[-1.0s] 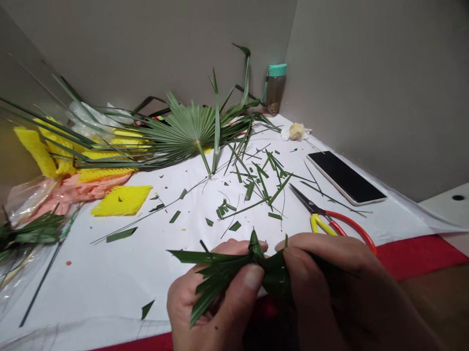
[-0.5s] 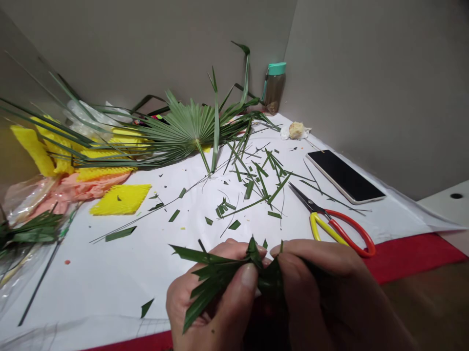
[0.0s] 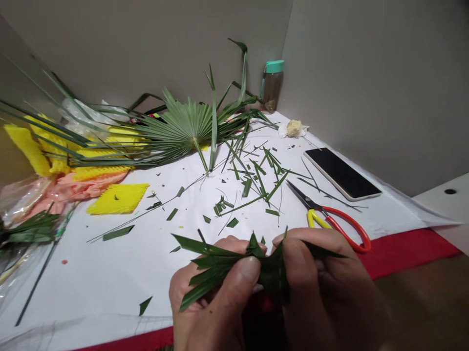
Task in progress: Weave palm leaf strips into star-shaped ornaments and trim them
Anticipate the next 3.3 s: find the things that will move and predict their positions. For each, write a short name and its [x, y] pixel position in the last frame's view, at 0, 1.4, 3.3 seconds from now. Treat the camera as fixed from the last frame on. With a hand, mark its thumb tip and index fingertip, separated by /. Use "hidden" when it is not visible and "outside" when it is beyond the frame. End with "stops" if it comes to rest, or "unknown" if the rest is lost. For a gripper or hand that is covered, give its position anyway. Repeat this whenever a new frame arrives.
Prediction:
woven green palm leaf ornament: [256, 265] [260, 248] [253, 257]
right hand: [286, 231]/[273, 257] [287, 217]/[279, 237] [291, 223]/[283, 237]

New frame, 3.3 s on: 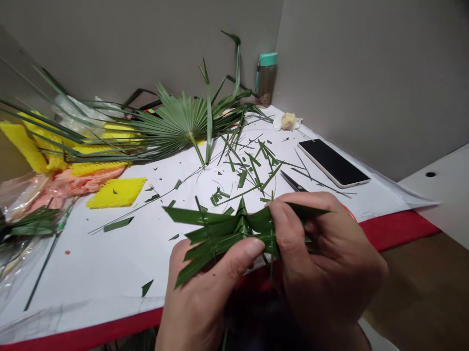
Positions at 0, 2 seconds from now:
woven green palm leaf ornament: [243, 232] [238, 241]
right hand: [277, 200]/[270, 213] [276, 219]/[267, 225]

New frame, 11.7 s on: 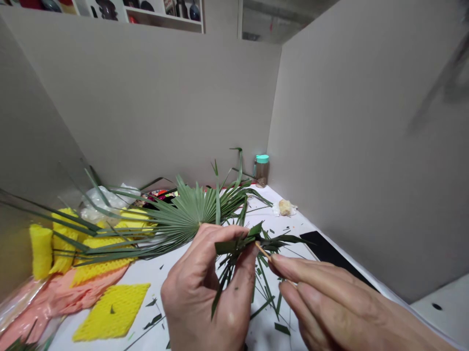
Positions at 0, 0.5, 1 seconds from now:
right hand: [268, 291]/[253, 266] [297, 291]/[260, 282] [266, 276]/[252, 253]

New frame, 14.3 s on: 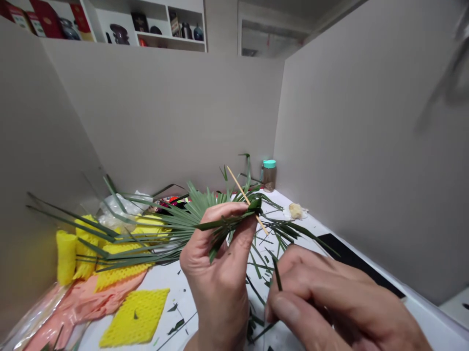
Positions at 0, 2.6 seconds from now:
woven green palm leaf ornament: [245, 216] [294, 248]
thin wooden stick: [247, 199] [294, 250]
left hand: [251, 217]/[251, 210] [300, 241]/[289, 232]

